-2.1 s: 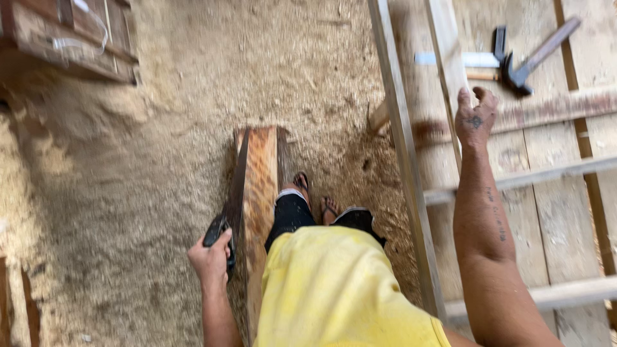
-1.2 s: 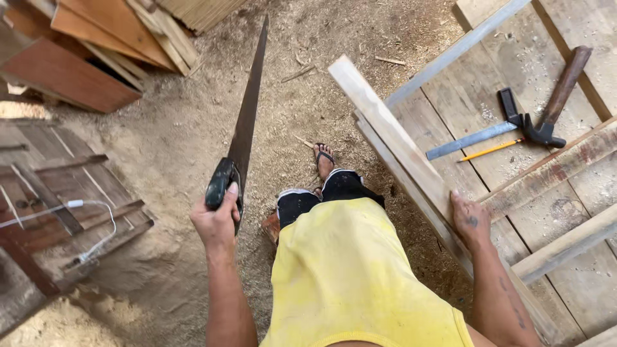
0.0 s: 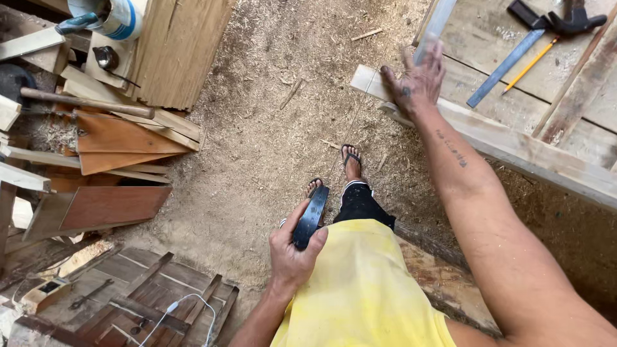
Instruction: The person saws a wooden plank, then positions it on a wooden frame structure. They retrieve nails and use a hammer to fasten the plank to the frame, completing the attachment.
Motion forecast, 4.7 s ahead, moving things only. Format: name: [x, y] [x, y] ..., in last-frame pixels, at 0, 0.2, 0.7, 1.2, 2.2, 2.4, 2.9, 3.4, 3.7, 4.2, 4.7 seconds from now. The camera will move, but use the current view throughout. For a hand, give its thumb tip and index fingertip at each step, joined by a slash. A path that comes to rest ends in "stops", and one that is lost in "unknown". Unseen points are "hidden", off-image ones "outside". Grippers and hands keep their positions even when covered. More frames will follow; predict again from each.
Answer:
hand saw with black handle: [333, 164] [335, 157] [338, 165] [339, 157] [354, 112] [360, 106] [357, 110] [356, 92] [338, 130] [338, 133] [326, 161]
long pale wooden plank: [501, 143] [498, 134] [488, 134] [490, 128] [486, 130] [489, 130] [486, 132] [493, 115] [483, 128] [480, 130] [477, 125]
left hand: [326, 232]/[308, 202] [325, 235]/[308, 203] [312, 262]/[302, 225] [314, 241]/[306, 208] [329, 185]/[326, 164] [331, 187]/[329, 165] [333, 179]/[330, 160] [334, 178]/[328, 154] [317, 211]/[314, 187] [320, 198]/[315, 178] [305, 231]/[301, 200]
right hand: [380, 68]/[411, 43] [385, 68]/[398, 92] [377, 67]/[400, 86] [381, 76]/[400, 84] [376, 68]/[401, 89] [405, 59]/[422, 58] [409, 64]/[425, 88] [403, 67]/[421, 91] [405, 81]/[412, 96] [405, 76]/[412, 91] [406, 70]/[413, 85]

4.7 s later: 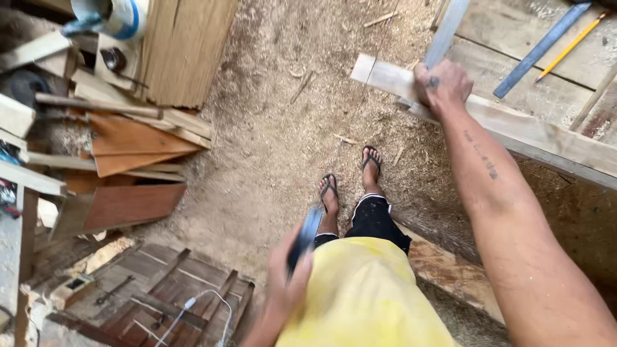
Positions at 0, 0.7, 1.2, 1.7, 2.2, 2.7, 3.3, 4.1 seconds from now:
hand saw with black handle: [333, 169] [365, 118] [369, 85] [368, 76] [369, 90] [370, 85] [339, 187] [389, 63]
long pale wooden plank: [506, 120] [508, 136] [508, 124] [512, 116] [513, 126] [519, 125] [555, 147] [563, 131]
left hand: [310, 246]/[306, 211] [345, 192]/[344, 173] [342, 161]/[337, 139] [348, 165]/[345, 150] [349, 173]/[348, 153] [347, 160]/[340, 140] [323, 199]/[326, 193] [350, 146]/[349, 154]
right hand: [424, 61]/[432, 77] [428, 75]/[438, 88] [423, 61]/[433, 76] [418, 72]/[429, 84] [431, 77]/[439, 95] [423, 61]/[432, 77] [406, 118]/[440, 95] [412, 111]/[442, 91]

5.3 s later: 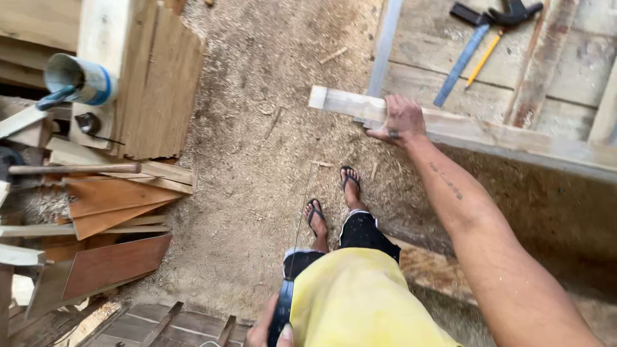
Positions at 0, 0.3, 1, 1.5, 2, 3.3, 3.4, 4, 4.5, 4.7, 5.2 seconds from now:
hand saw with black handle: [300, 222] [318, 128] [296, 204] [301, 212] [299, 220] [302, 215] [312, 162] [318, 133] [321, 123] [297, 225] [303, 222]
long pale wooden plank: [458, 126] [451, 133] [450, 119] [452, 131] [460, 139] [453, 135] [451, 134] [453, 132] [451, 133] [446, 130] [449, 126]
left hand: [286, 309]/[278, 276] [308, 197]/[305, 182] [281, 308]/[276, 273] [280, 321]/[276, 286] [284, 306]/[279, 267] [285, 321]/[282, 285] [305, 233]/[293, 210] [315, 209]/[307, 191] [317, 189]/[316, 178] [279, 313]/[271, 275] [290, 325]/[282, 286]
right hand: [366, 136]/[388, 107] [366, 139]/[390, 118] [369, 124]/[387, 105] [371, 146]/[390, 121] [372, 144]/[392, 122] [353, 122]/[354, 109] [352, 110]/[352, 98] [357, 114]/[357, 104] [360, 120]/[358, 107] [351, 109]/[351, 92] [356, 115]/[353, 100]

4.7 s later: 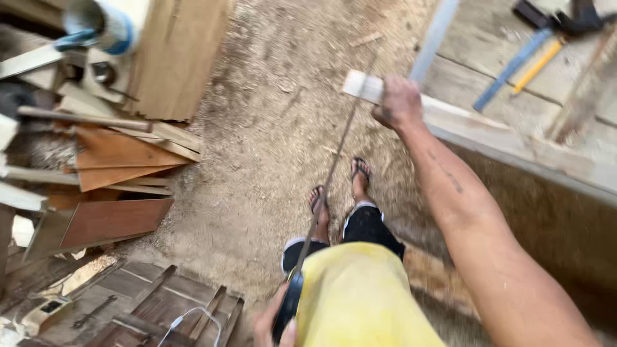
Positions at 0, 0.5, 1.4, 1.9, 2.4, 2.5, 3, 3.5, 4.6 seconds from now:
hand saw with black handle: [318, 210] [322, 207] [339, 157] [346, 168] [333, 172] [320, 203] [329, 198] [320, 198] [344, 141]
long pale wooden plank: [484, 128] [487, 124] [487, 128] [492, 146] [486, 128] [483, 120] [491, 133] [482, 122] [491, 128]
left hand: [293, 298]/[287, 259] [299, 310]/[294, 270] [317, 240]/[314, 210] [318, 259]/[316, 222] [308, 271]/[305, 239] [296, 313]/[291, 271] [302, 309]/[301, 270] [293, 299]/[293, 261] [320, 219]/[315, 197]
right hand: [383, 93]/[386, 74] [386, 100]/[386, 82] [384, 93]/[382, 81] [388, 101]/[388, 88] [384, 95]/[385, 81] [381, 103]/[384, 85] [385, 115]/[390, 97] [385, 104]/[384, 90] [384, 100]/[389, 82]

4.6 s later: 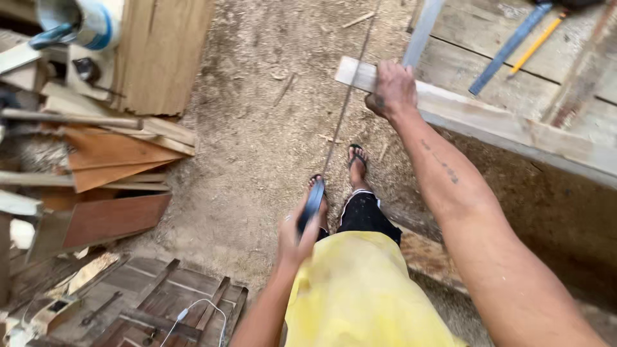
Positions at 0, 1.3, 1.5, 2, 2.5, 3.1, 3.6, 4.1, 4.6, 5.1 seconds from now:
hand saw with black handle: [335, 135] [256, 150] [292, 27] outside outside outside [509, 78] [392, 271] outside outside
long pale wooden plank: [485, 116] [500, 122] [524, 129] [565, 124] [568, 131] [544, 119] [525, 133] stops
left hand: [313, 215]/[308, 193] [258, 192]/[261, 203] [269, 110]/[268, 100] outside outside outside [379, 4]/outside [324, 154]/[323, 136] [288, 252]/[293, 240] [345, 270]/[349, 255]
right hand: [376, 90]/[380, 71] [378, 102]/[384, 78] [369, 104]/[383, 85] [375, 75]/[394, 60] [420, 71]/[442, 74] [441, 67]/[458, 74] [271, 126]/[270, 131] [229, 166]/[228, 166] [219, 235]/[219, 230] [305, 267]/[305, 256]

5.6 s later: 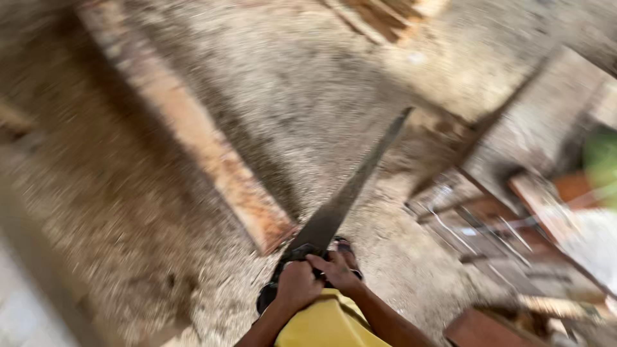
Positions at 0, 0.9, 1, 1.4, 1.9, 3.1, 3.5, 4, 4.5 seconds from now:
hand saw with black handle: [335, 207] [514, 144] [514, 144] [503, 157] hidden hidden hidden hidden hidden
long pale wooden plank: [19, 299] [19, 299] [19, 299] [19, 299] [19, 299] outside outside outside outside
left hand: [323, 278]/[309, 277] [331, 238]/[325, 240] [332, 239]/[328, 240] [315, 297]/[314, 293] outside outside outside outside outside
right hand: [311, 258]/[310, 264] [483, 177]/[482, 183] [486, 176]/[487, 183] [452, 208]/[467, 212] [295, 306]/[296, 303] outside outside outside outside

